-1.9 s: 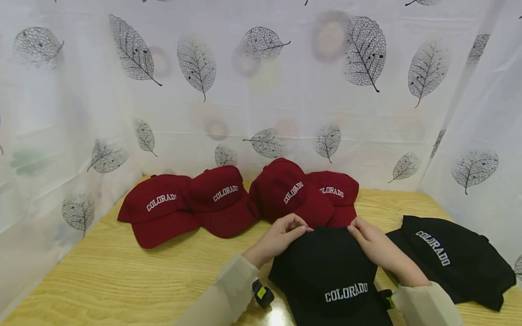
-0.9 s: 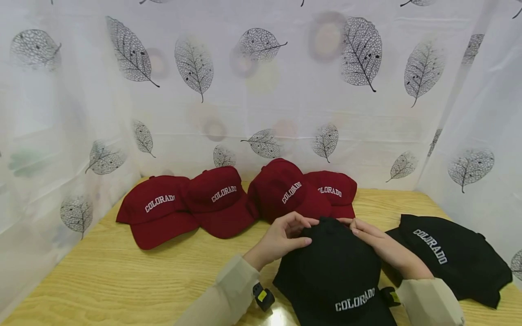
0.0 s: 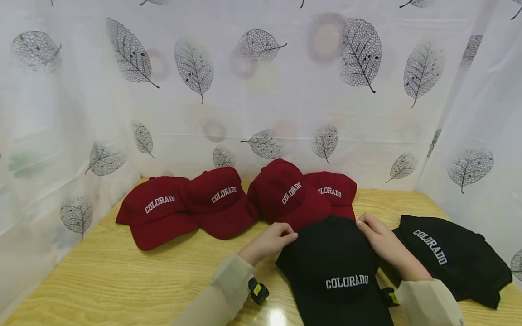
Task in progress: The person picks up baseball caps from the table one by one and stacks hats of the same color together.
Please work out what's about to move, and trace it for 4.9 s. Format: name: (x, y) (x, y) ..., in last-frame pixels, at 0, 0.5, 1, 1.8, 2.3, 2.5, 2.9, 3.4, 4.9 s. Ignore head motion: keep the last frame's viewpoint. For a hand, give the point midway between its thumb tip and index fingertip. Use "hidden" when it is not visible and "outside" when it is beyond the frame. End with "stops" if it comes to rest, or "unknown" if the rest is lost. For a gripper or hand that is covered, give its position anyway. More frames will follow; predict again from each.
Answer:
black Colorado baseball cap: (334, 271) (331, 269) (332, 269) (331, 270) (331, 270) (331, 271) (330, 273) (329, 273) (319, 268)
black Colorado baseball cap: (450, 257) (450, 257) (450, 257) (450, 257) (451, 258) (451, 258) (452, 258) (448, 257) (386, 197)
left hand: (296, 238) (293, 228) (296, 232) (296, 233) (296, 233) (293, 235) (291, 235) (289, 236) (279, 225)
right hand: (357, 224) (356, 224) (357, 227) (378, 233) (383, 246) unknown

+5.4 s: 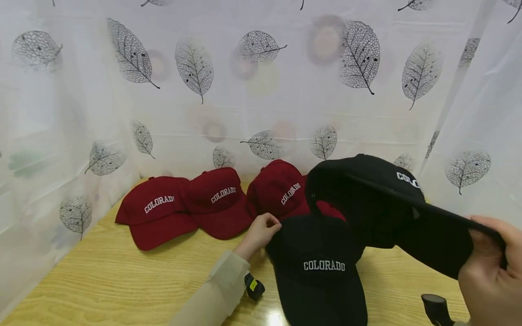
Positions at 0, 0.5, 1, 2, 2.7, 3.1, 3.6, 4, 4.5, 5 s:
black Colorado baseball cap: (317, 269) (318, 281) (321, 292) (321, 309) hidden hidden hidden hidden hidden hidden
black Colorado baseball cap: (363, 209) (340, 221) (319, 238) (321, 252) (320, 260) (321, 265) (321, 268) stops
left hand: (279, 226) (278, 225) (276, 218) (278, 228) (280, 225) (284, 227) (283, 230) (283, 229) (281, 229) (320, 246)

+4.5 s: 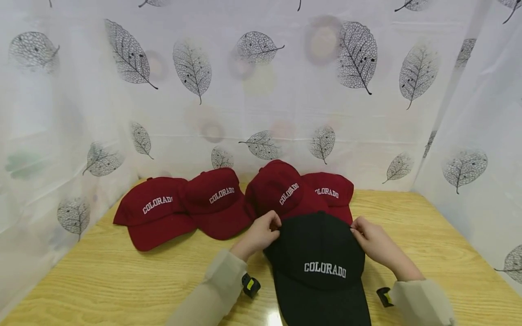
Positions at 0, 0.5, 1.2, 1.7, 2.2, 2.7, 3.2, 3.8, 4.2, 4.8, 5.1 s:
left hand: (280, 229) (318, 245) (314, 249) (313, 256) (313, 256) (313, 256) (302, 235) (281, 231) (279, 232) (277, 238) (280, 242)
right hand: (352, 231) (352, 232) (327, 247) (324, 250) (326, 250) (326, 251) (340, 231) (346, 232) (345, 233) (319, 251) (311, 268)

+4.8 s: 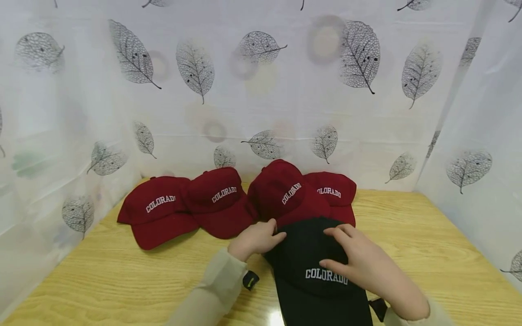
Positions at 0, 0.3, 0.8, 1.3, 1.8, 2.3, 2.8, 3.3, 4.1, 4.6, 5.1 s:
black Colorado baseball cap: (320, 272) (321, 272) (335, 272) (361, 270) (373, 269) (375, 268) (379, 272) (391, 273) stops
red Colorado baseball cap: (287, 192) (287, 192) (287, 192) (287, 192) (287, 192) (287, 192) (287, 192) (287, 192) (290, 199) (292, 200) (287, 209)
left hand: (280, 237) (283, 240) (289, 245) (289, 244) (289, 245) (288, 246) (289, 244) (284, 230) (254, 186) (259, 184) (250, 184)
right hand: (323, 249) (315, 266) (335, 265) (365, 256) (377, 247) (375, 245) (353, 237) stops

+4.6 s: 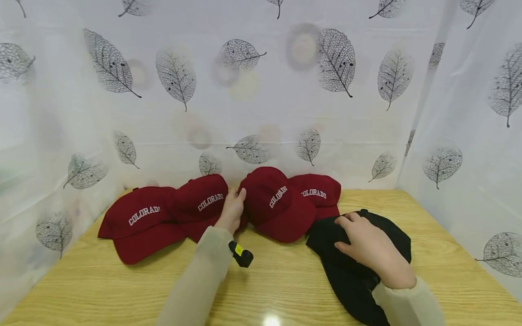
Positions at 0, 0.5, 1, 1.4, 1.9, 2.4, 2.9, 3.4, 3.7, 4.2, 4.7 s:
red Colorado baseball cap: (276, 203) (270, 211) (259, 261) (262, 271) (263, 270) (267, 269) (265, 269) (262, 271) (261, 269) stops
left hand: (244, 189) (235, 189) (235, 216) (238, 228) (243, 222) (246, 216) (246, 217) (256, 222) (251, 218) (241, 218) (238, 215)
right hand: (336, 236) (335, 235) (331, 231) (301, 211) (281, 212) (273, 219) (281, 217) (274, 218) (284, 219) (287, 214) (289, 215)

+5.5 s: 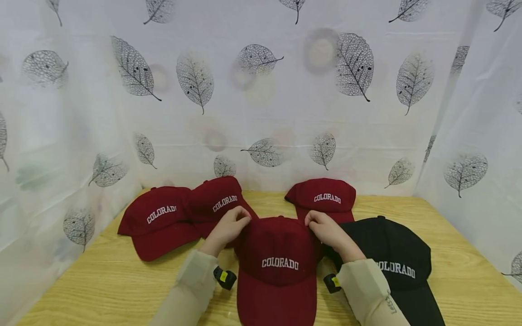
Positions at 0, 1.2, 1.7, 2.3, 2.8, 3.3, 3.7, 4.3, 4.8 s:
red Colorado baseball cap: (218, 203) (218, 203) (223, 209) (225, 208) (227, 208) (233, 206) (236, 206) (243, 204) (246, 208)
left hand: (249, 218) (197, 206) (195, 210) (194, 211) (199, 207) (203, 208) (204, 208) (214, 207) (223, 211)

